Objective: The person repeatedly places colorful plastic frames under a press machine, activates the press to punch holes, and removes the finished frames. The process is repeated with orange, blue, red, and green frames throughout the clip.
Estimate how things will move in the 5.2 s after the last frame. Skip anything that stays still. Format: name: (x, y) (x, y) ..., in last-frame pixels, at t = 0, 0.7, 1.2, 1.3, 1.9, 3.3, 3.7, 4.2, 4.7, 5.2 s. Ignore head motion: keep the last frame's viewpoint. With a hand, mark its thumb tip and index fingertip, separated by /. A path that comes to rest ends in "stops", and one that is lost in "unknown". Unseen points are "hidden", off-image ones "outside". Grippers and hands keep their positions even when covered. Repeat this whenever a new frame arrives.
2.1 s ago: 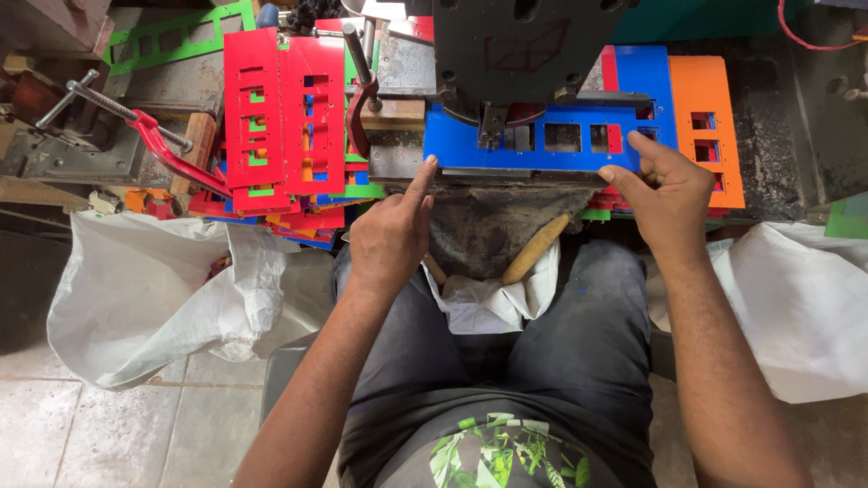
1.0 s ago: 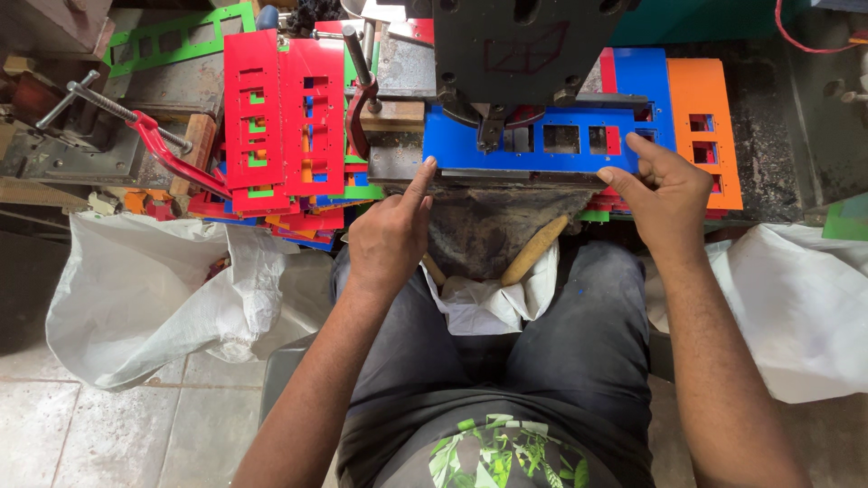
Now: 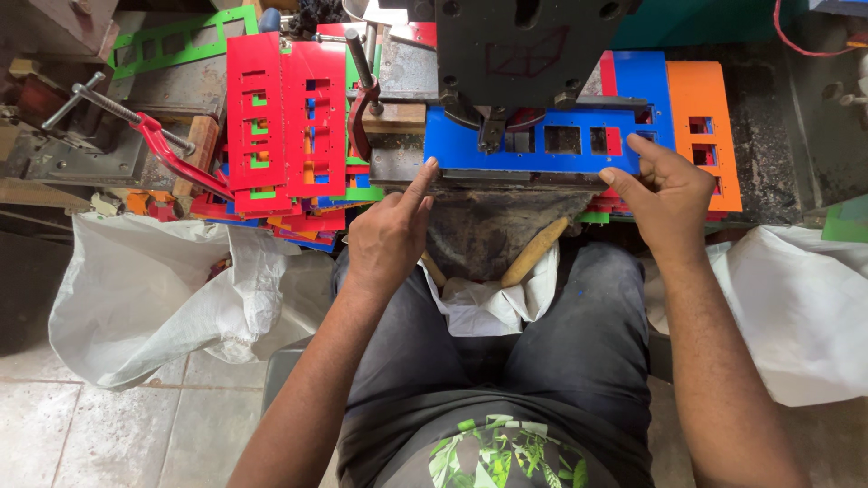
blue plastic frame with window cutouts: (540, 140) (540, 138) (539, 140) (538, 140) (532, 208) (249, 111) stops
red plastic frame with window cutouts: (609, 84) (609, 84) (609, 84) (609, 84) (609, 84) (609, 84) (677, 83) (801, 140) (783, 159) (686, 137)
left hand: (429, 203)/(432, 160) (420, 192)/(407, 169) (425, 154)/(425, 176) (428, 151)/(429, 175) (423, 208)/(423, 227) (328, 206)/(328, 209) (339, 222)/(337, 221) (466, 247)/(468, 250) (527, 179)/(537, 196) (509, 207)/(503, 187)
right hand: (608, 173)/(629, 139) (642, 145)/(650, 138) (631, 126)/(645, 123) (626, 122)/(640, 114) (630, 207)/(625, 182) (634, 169)/(654, 177) (625, 142)/(647, 157) outside (736, 181)/(743, 144) (682, 185)/(705, 138)

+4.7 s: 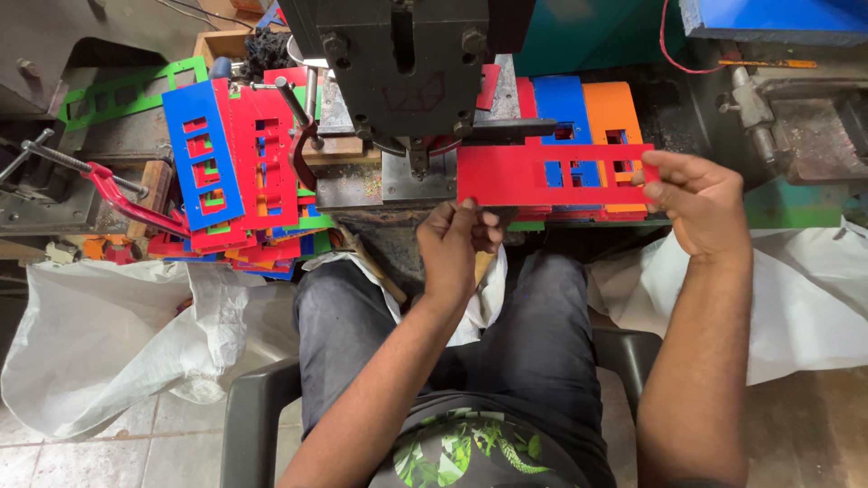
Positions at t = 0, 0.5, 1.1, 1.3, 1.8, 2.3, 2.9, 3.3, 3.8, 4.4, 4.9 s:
red plastic frame with window cutouts: (556, 175) (529, 159) (495, 155) (489, 158) (480, 161) (422, 166) (414, 179) stops
left hand: (467, 199)/(478, 214) (451, 226)/(446, 208) (448, 237)/(443, 188) (445, 238)/(441, 187) (442, 238)/(438, 187) (388, 240)/(379, 190) stops
right hand: (648, 188)/(650, 155) (606, 194)/(621, 152) (597, 185)/(616, 149) (596, 187)/(614, 150) (596, 189)/(615, 151) (535, 190)/(553, 153) stops

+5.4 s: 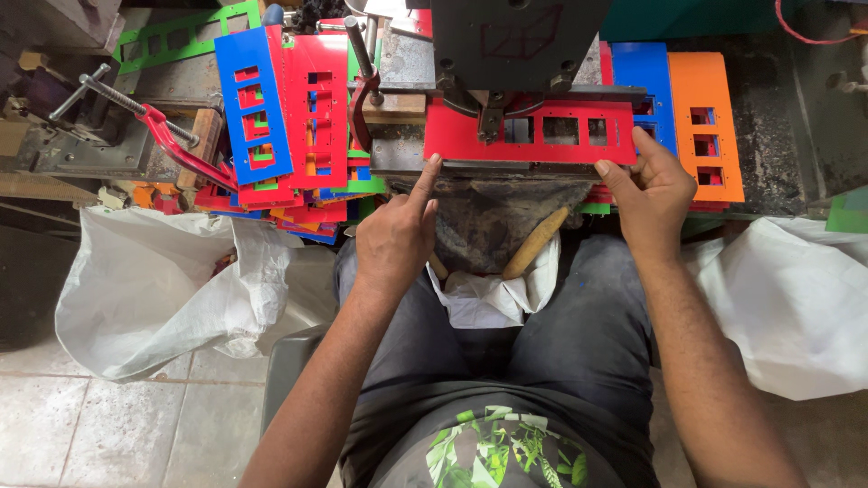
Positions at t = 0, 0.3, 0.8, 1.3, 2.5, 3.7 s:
red plastic frame with window cutouts: (529, 130) (529, 132) (530, 131) (533, 130) (535, 139) (326, 113)
left hand: (433, 207)/(434, 154) (434, 208)/(433, 156) (433, 202)/(436, 154) (433, 198)/(430, 155) (428, 143)/(427, 166) (284, 210)/(285, 210)
right hand: (604, 164)/(631, 128) (604, 164)/(630, 129) (605, 164)/(632, 125) (652, 134)/(650, 122) (627, 115)/(645, 85) (403, 233)/(393, 243)

